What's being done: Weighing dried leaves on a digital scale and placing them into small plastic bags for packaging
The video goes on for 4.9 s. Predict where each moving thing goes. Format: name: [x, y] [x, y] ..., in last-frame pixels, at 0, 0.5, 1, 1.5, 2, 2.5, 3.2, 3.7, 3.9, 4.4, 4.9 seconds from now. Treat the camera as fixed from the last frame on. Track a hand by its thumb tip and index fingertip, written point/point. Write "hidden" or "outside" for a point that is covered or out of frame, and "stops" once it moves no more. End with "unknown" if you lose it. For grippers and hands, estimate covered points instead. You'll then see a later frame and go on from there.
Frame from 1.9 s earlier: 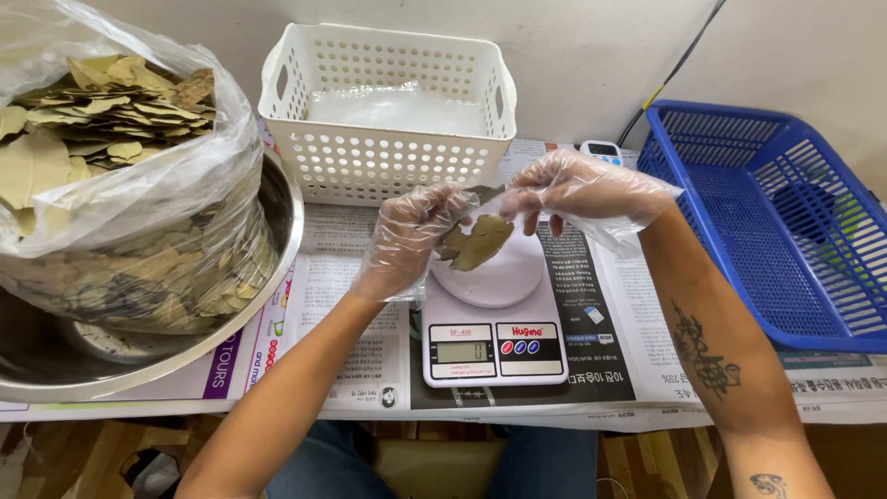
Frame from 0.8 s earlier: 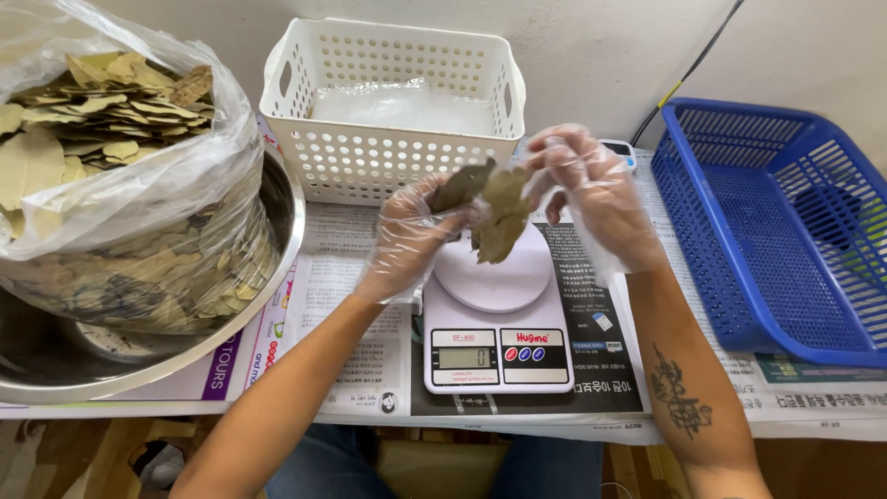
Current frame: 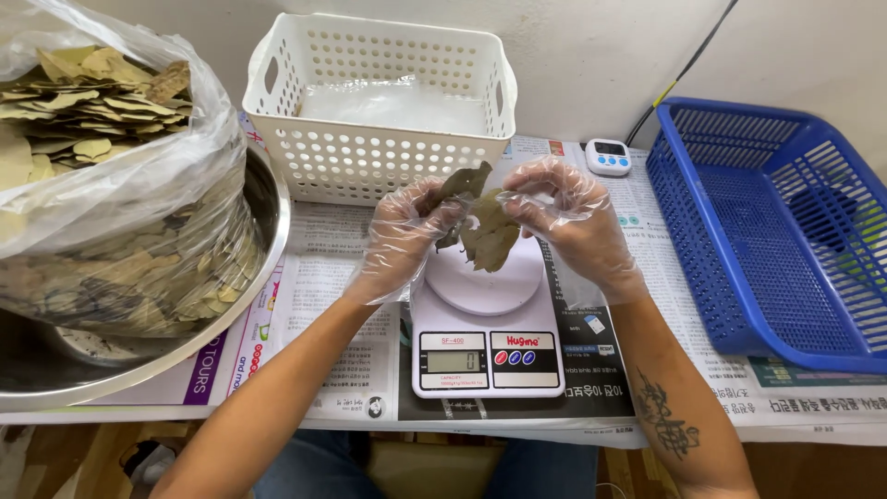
small clear bag of bay leaves: [485, 230] [494, 254] [493, 259] [486, 258] [488, 249] [490, 262] [486, 271] [491, 252] [493, 248] [473, 234] [477, 229]
left hand: [472, 203]/[471, 192] [479, 212]/[485, 211] [475, 211]/[482, 204] [466, 207]/[476, 197] [473, 218]/[483, 205] [473, 219]/[486, 207] [478, 228]/[497, 212] [488, 226]/[492, 206] [486, 226]/[490, 210] [461, 201]/[461, 186] [460, 205]/[462, 190]
right hand: [505, 206]/[510, 181] [498, 208]/[490, 175] [555, 196]/[531, 206] [521, 222]/[506, 217] [509, 210]/[498, 199] [530, 217]/[522, 230] [515, 235]/[511, 237] [504, 198]/[495, 191] [492, 193]/[497, 191] [500, 195]/[490, 195] [487, 186]/[492, 186]

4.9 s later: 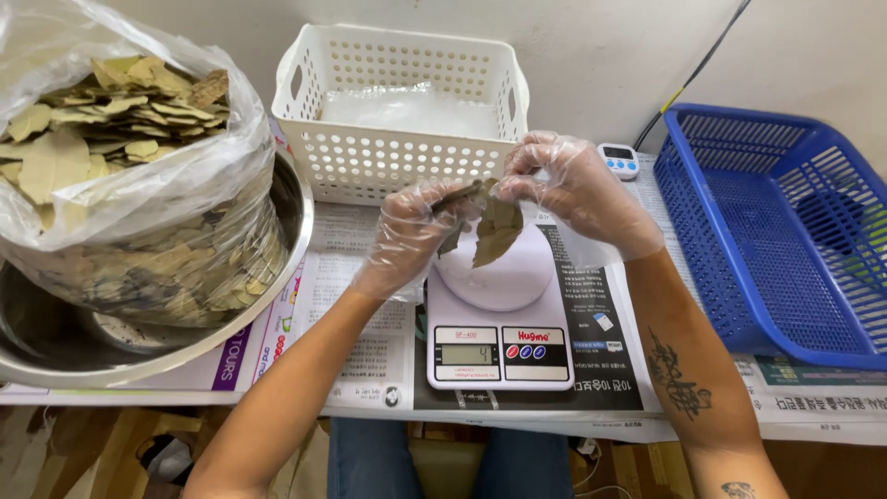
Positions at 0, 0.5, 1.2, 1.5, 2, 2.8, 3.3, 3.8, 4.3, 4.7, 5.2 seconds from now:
small clear bag of bay leaves: [491, 227] [489, 223] [486, 234] [487, 237] [478, 235] [504, 240] [493, 244] stops
left hand: [475, 204]/[478, 190] [481, 194]/[480, 188] [483, 204]/[482, 193] [484, 203]/[484, 194] [478, 204]/[478, 195] [510, 219]/[507, 205] [491, 212]/[495, 203] [496, 212]/[499, 204] [500, 215]/[499, 201] [494, 210]/[496, 197] [493, 207]/[498, 196]
right hand: [502, 186]/[506, 187] [506, 201]/[505, 205] [508, 232]/[493, 224] [497, 233]/[483, 222] [491, 220]/[482, 216] [516, 202]/[517, 193] [522, 230]/[515, 233] [524, 211]/[523, 209] [525, 203]/[524, 197] [514, 210]/[506, 198] [507, 207]/[505, 209]

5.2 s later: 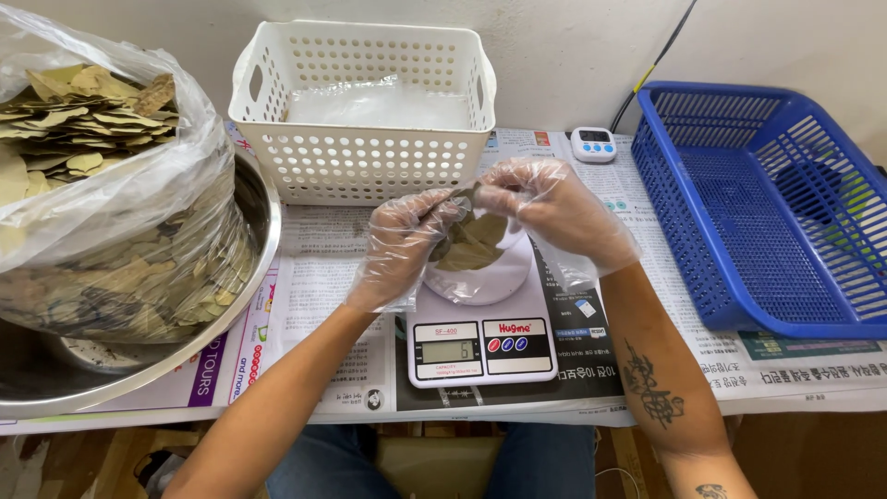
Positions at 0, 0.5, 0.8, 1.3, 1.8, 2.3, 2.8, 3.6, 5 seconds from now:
small clear bag of bay leaves: [468, 237] [457, 226] [455, 225] [462, 233] [480, 241] [604, 204] [816, 122] [703, 122] [697, 118]
left hand: [462, 202]/[467, 191] [447, 189]/[450, 180] [453, 193]/[454, 182] [458, 198]/[460, 187] [471, 200]/[479, 199] [594, 162]/[593, 152] [776, 99]/[776, 86] [677, 82]/[682, 85] [805, 265]/[721, 210]
right hand: [474, 201]/[475, 203] [468, 211]/[461, 173] [461, 220]/[459, 161] [466, 229]/[457, 175] [491, 232]/[481, 181] [661, 214]/[685, 150] [830, 144]/[833, 137] [723, 124]/[746, 111] [845, 59]/[817, 26]

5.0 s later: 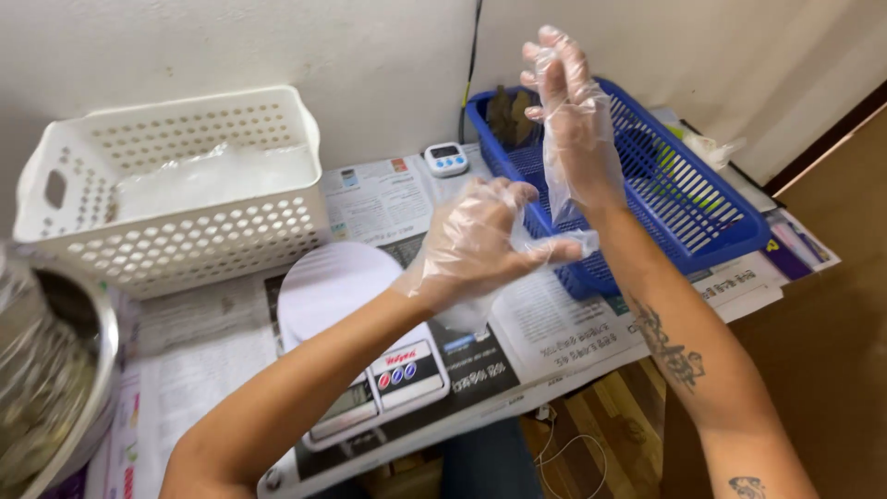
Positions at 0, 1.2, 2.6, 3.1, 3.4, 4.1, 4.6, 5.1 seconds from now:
small empty clear plastic bag: hidden hidden hidden [234, 252] [267, 236] [318, 258] [313, 266] [303, 262]
left hand: [579, 246]/[526, 205] [168, 173]/[177, 188] [136, 104]/[141, 107] [186, 195]/[193, 192] [224, 224]/[210, 221] [359, 294]/[317, 205] [332, 310]/[283, 218] [332, 304]/[281, 209]
right hand: [550, 67]/[538, 38] [328, 265]/[307, 237] [300, 291]/[284, 271] [324, 227]/[302, 216] [357, 198]/[312, 211] [313, 257]/[324, 262] [307, 265]/[331, 265] [322, 246]/[323, 237]

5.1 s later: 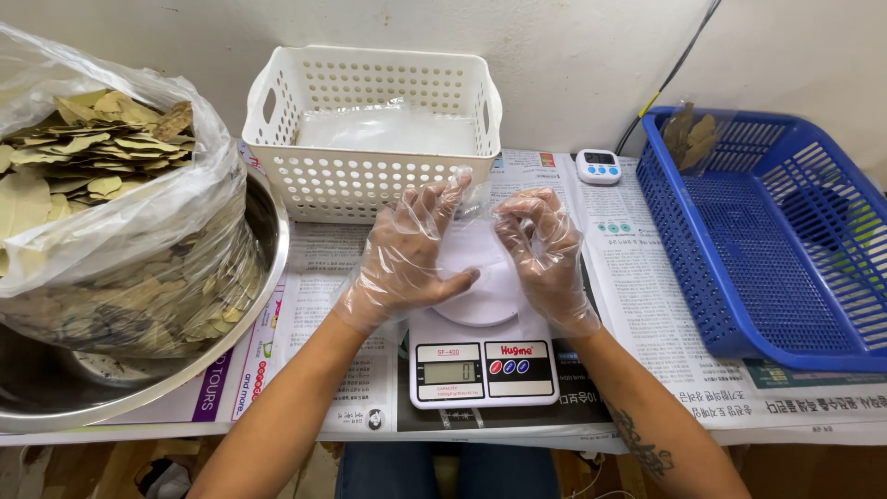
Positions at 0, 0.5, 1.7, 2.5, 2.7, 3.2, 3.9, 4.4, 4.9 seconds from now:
small empty clear plastic bag: [471, 229] [468, 235] [470, 236] [102, 256] outside [43, 236] outside [57, 222] [11, 198]
handful of dried bay leaves: hidden hidden hidden hidden hidden [45, 144] [44, 130] [38, 120] outside
left hand: [480, 276]/[469, 173] [480, 280]/[471, 191] [462, 271]/[460, 183] [89, 228]/[54, 185] [39, 231]/outside [69, 268]/outside [18, 222]/outside [60, 241]/outside [51, 231]/outside
right hand: [495, 219]/[499, 211] [465, 247]/[481, 239] [486, 239]/[489, 236] [170, 110]/[172, 97] [95, 100]/[73, 95] [116, 136]/[76, 126] [105, 122]/[98, 128] [115, 123]/[106, 116] [67, 21]/[47, 10]

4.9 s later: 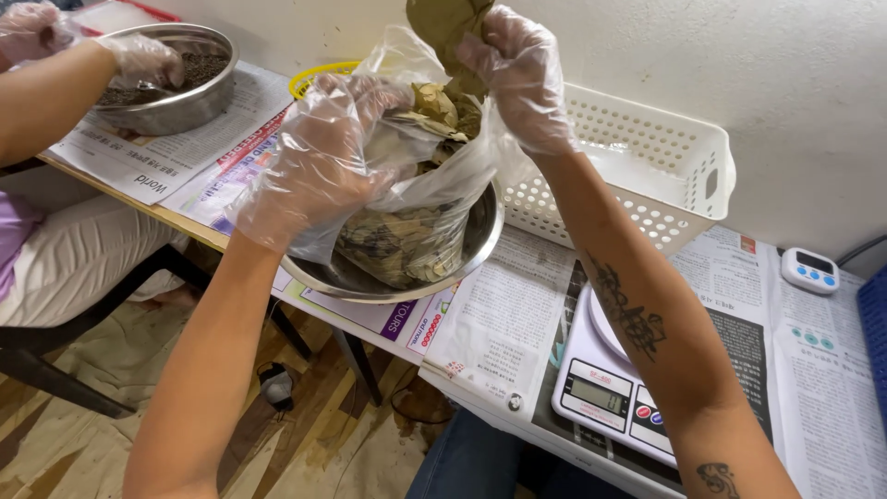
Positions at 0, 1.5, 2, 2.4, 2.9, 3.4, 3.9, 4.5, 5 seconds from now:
small empty clear plastic bag: [391, 141] [558, 301] [486, 335] [516, 338] [665, 248] [647, 267] [646, 256] stops
handful of dried bay leaves: [449, 30] [635, 314] [663, 313] stops
small bay leaf fragment: hidden [550, 241] [510, 231] [602, 239] hidden hidden hidden hidden hidden
left hand: [397, 169]/[388, 91] [567, 329]/[564, 258] [493, 363]/[485, 306] [519, 357]/[514, 302] [667, 257]/[672, 207] [640, 275]/[662, 229] [655, 275]/[653, 217] stops
right hand: [467, 42]/[461, 34] [616, 291]/[617, 276] [509, 233]/[514, 240] [585, 255]/[575, 249] [674, 301]/[677, 291] [686, 302]/[690, 294] [698, 295]/[698, 283] [652, 326]/[657, 290] [660, 316]/[660, 290]

